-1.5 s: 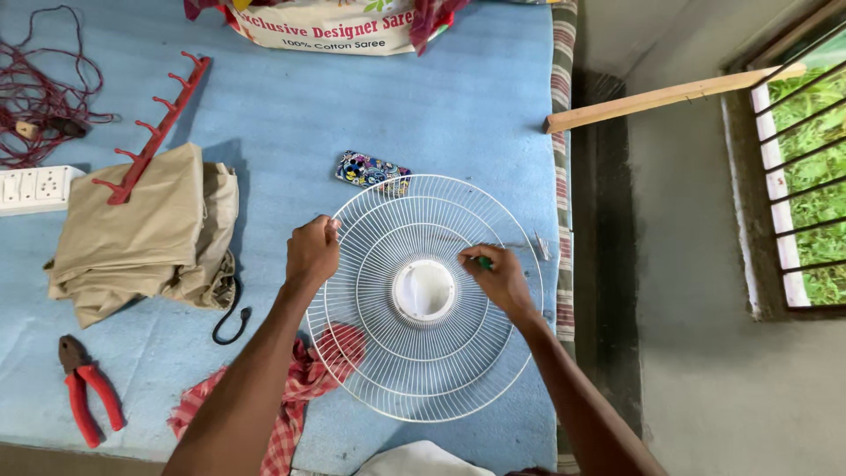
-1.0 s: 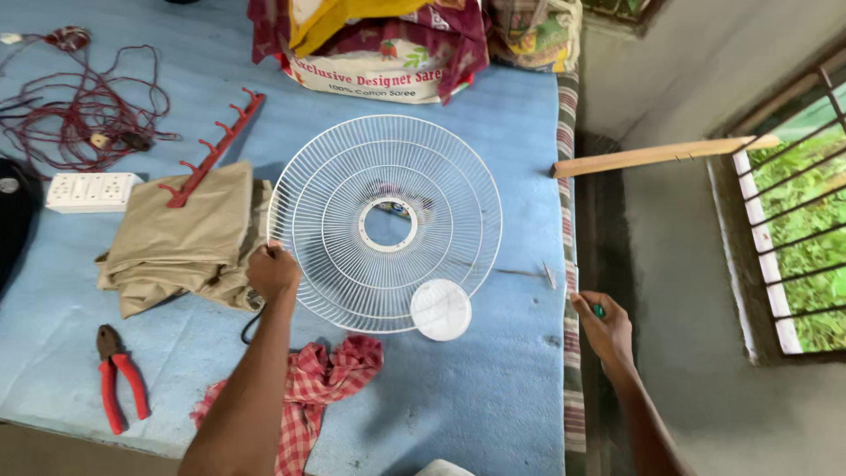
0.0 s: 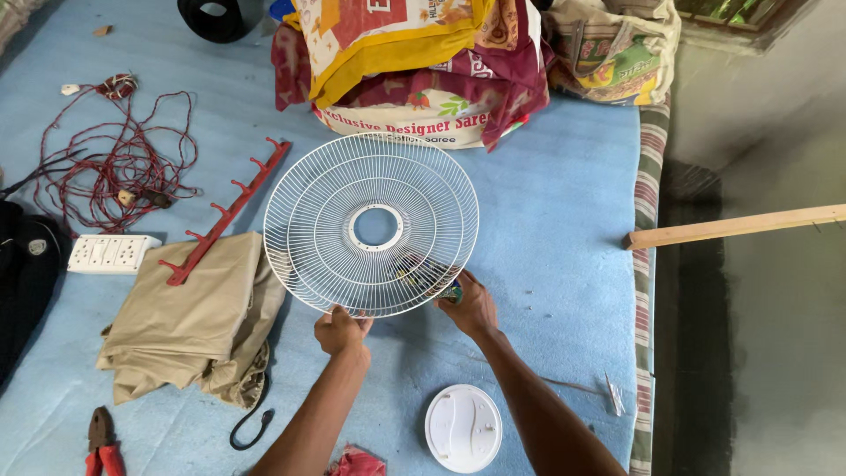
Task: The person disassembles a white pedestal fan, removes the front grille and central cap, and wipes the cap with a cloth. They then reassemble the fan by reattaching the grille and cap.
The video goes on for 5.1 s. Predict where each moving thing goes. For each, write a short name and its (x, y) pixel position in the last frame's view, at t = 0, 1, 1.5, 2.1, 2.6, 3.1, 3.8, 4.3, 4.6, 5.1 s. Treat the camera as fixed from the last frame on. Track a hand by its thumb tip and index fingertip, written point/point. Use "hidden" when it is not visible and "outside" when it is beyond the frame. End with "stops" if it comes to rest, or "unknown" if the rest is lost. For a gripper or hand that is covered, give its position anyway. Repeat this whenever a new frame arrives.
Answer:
white wire fan grille: (373, 225) (375, 242) stops
round white fan cap: (463, 428) (463, 428) (463, 428) (463, 428) (463, 428) (488, 388) (432, 402) (388, 474) outside outside
phone in colorful patterned case: (426, 276) (236, 329) (197, 313) stops
small green screwdriver: (453, 294) (302, 313) (318, 328) (372, 400) stops
red checkered cloth: (357, 464) (357, 464) (357, 464) (321, 473) outside (510, 449) outside outside outside (388, 467)
left hand: (336, 305)/(346, 302) (216, 463)/(182, 435) (227, 464)/(204, 431) outside/(277, 462) outside (475, 393)/(439, 369) (406, 360)/(439, 359) (335, 400)/(431, 408) (274, 434)/(394, 417) (230, 425)/(384, 401)
right hand: (432, 302)/(445, 267) (250, 358)/(277, 311) (272, 354)/(290, 323) (443, 390)/(447, 375) (526, 448)/(515, 454) (683, 414)/(669, 411) (448, 419)/(445, 396) (414, 450)/(409, 436) (391, 427)/(405, 406) (381, 391)/(384, 377)

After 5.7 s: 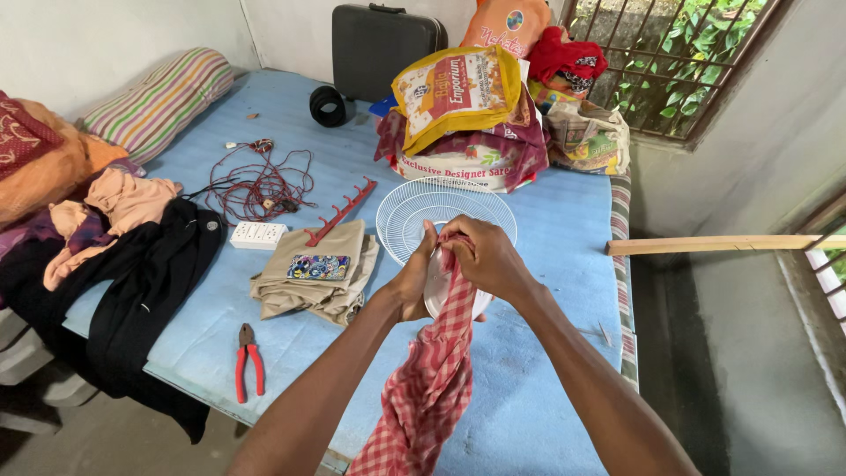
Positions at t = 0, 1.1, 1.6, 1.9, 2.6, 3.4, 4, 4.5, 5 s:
round white fan cap: (443, 282) (468, 303) (423, 290) (415, 281) (391, 258) (387, 246) (398, 251) (382, 247) (414, 255)
red checkered cloth: (436, 370) (449, 378) (417, 372) (413, 366) (393, 340) (402, 331) (402, 332) (377, 336) (399, 353)
left hand: (424, 219)/(481, 251) (454, 245)/(504, 275) (399, 246)/(455, 268) (391, 237)/(448, 256) (362, 220)/(416, 234) (348, 209)/(399, 220) (358, 217)/(400, 224) (344, 213)/(379, 213) (373, 217)/(402, 228)
right hand: (449, 243)/(444, 238) (466, 244)/(468, 243) (454, 232)/(456, 232) (428, 233)/(432, 231) (421, 219)/(417, 215) (450, 198)/(446, 191) (428, 200)/(426, 199) (394, 247)/(380, 227) (412, 229)/(404, 216)

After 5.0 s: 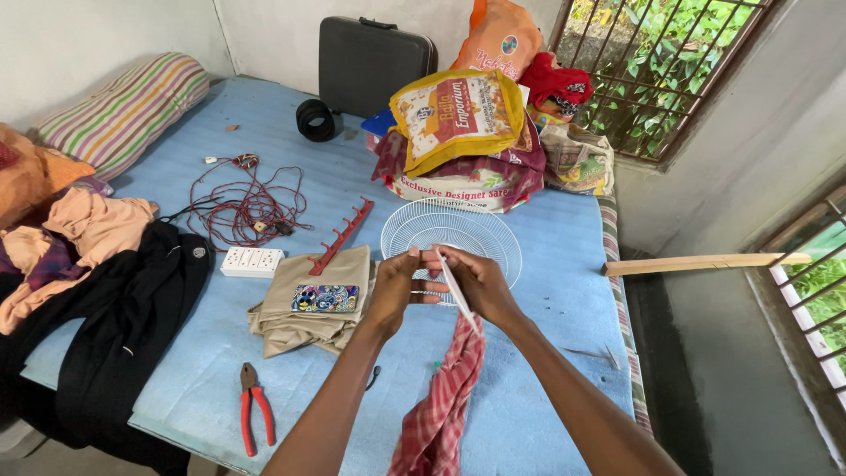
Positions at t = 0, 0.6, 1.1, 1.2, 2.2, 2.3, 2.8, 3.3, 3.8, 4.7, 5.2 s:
round white fan cap: (456, 290) (444, 281) (445, 273) (440, 274) (446, 285) (446, 285) (446, 267) (447, 305) (446, 299) (442, 274) (434, 288)
red checkered cloth: (447, 394) (448, 393) (452, 396) (445, 399) (450, 404) (452, 405) (438, 418) (434, 407) (443, 405) (447, 417) (446, 420)
left hand: (413, 251)/(437, 259) (413, 250)/(451, 242) (414, 238)/(457, 231) (410, 238)/(453, 230) (422, 252)/(454, 240) (423, 253)/(454, 243) (436, 258)/(458, 282) (444, 260)/(463, 260) (441, 258)/(465, 255) (431, 248)/(454, 238) (412, 255)/(449, 243)
right hand: (452, 262)/(442, 248) (474, 260)/(472, 251) (477, 260)/(474, 250) (478, 266)/(472, 254) (488, 287)/(483, 280) (486, 280)/(484, 272) (456, 283)/(457, 270) (468, 263)/(468, 258) (455, 276)/(454, 261) (457, 311)/(455, 303) (462, 335)/(455, 322)

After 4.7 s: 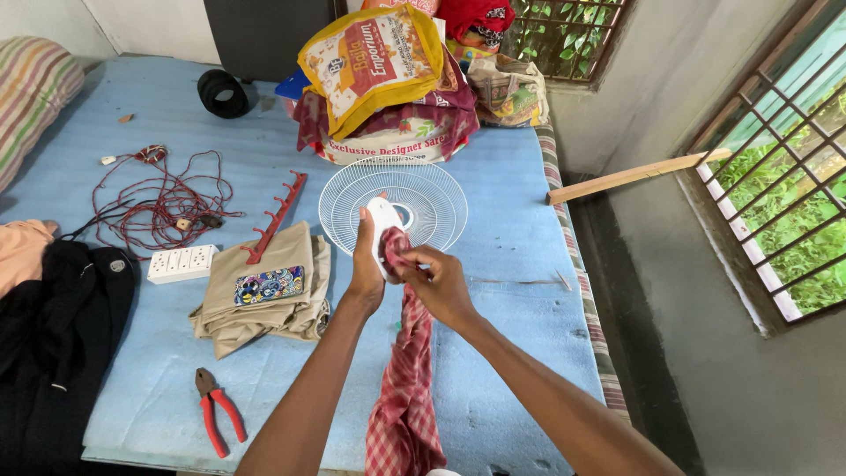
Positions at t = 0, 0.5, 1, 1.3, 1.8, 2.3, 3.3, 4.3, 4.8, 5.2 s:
round white fan cap: (386, 234) (380, 250) (372, 273) (390, 281) (398, 300) (387, 297) (443, 330) (397, 208) stops
red checkered cloth: (407, 373) (406, 377) (398, 387) (394, 391) (392, 400) (391, 401) (438, 397) (429, 382) (481, 367) (510, 419)
left hand: (359, 210)/(386, 195) (340, 220)/(380, 202) (315, 249)/(369, 231) (338, 250)/(393, 245) (348, 266)/(403, 266) (340, 262)/(394, 262) (416, 320)/(422, 329) (362, 369)/(361, 364) (450, 420)/(446, 407) (448, 442)/(424, 413)
right hand: (401, 269)/(398, 261) (409, 292)/(400, 280) (428, 283)/(409, 269) (418, 267)/(390, 250) (416, 275)/(400, 265) (386, 300)/(369, 291) (465, 331)/(462, 343) (490, 301)/(485, 307) (541, 249)/(533, 247) (455, 341)/(449, 323)

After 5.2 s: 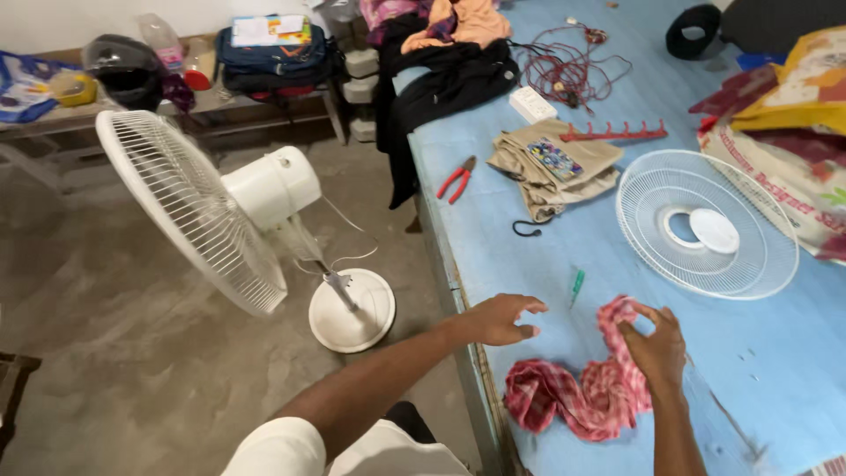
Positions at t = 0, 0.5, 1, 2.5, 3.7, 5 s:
red checkered cloth: (588, 390) (546, 336) stops
white pedestal fan: (251, 212) (251, 212) (273, 226) (390, 190) (402, 209) (418, 170)
left hand: (540, 335)/(550, 308) (95, 194)/(109, 174) (3, 208)/outside (273, 76)/(291, 69) (287, 123)/(309, 97) (307, 144)/(337, 97)
right hand: (626, 314)/(640, 304) (401, 242)/(405, 231) (144, 256)/(187, 183) (376, 142)/(401, 125) (440, 203)/(468, 204) (340, 112)/(374, 92)

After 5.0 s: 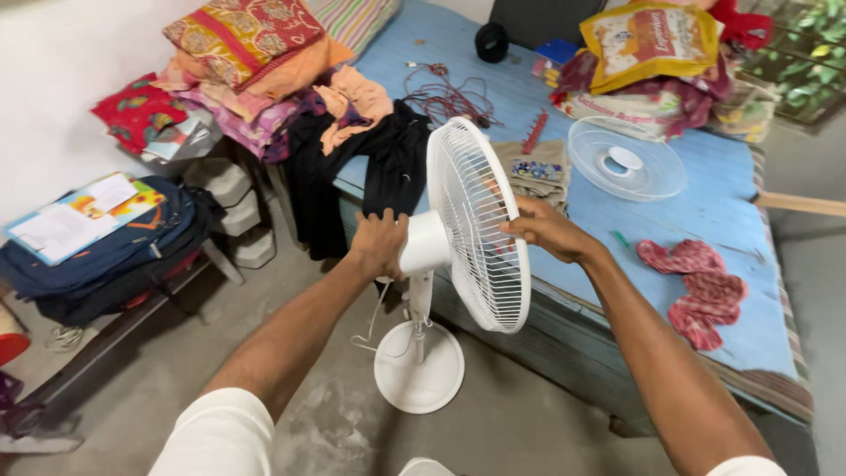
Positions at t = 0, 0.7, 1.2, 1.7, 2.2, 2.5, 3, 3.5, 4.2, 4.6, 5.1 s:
white pedestal fan: (449, 241) (424, 216) (420, 225) (423, 236) (415, 237) (407, 232) (407, 233) (402, 235) (409, 228) (417, 232) (407, 233)
left hand: (398, 283)/(397, 220) (381, 264)/(379, 197) (368, 246)/(391, 193) (397, 290)/(379, 229) (421, 303)/(385, 246) (436, 301)/(397, 246) (463, 308)/(429, 249) (474, 309)/(449, 247) (421, 301)/(419, 266) (394, 278)/(365, 248) (360, 260)/(343, 221)
right hand: (507, 228)/(492, 194) (483, 197)/(473, 174) (458, 244)/(456, 214) (503, 185)/(495, 191) (480, 143)/(477, 141) (456, 127)/(451, 132) (432, 115)/(422, 111) (418, 119)/(403, 118) (479, 138)/(480, 151) (509, 187)/(508, 210) (486, 234)/(487, 248)

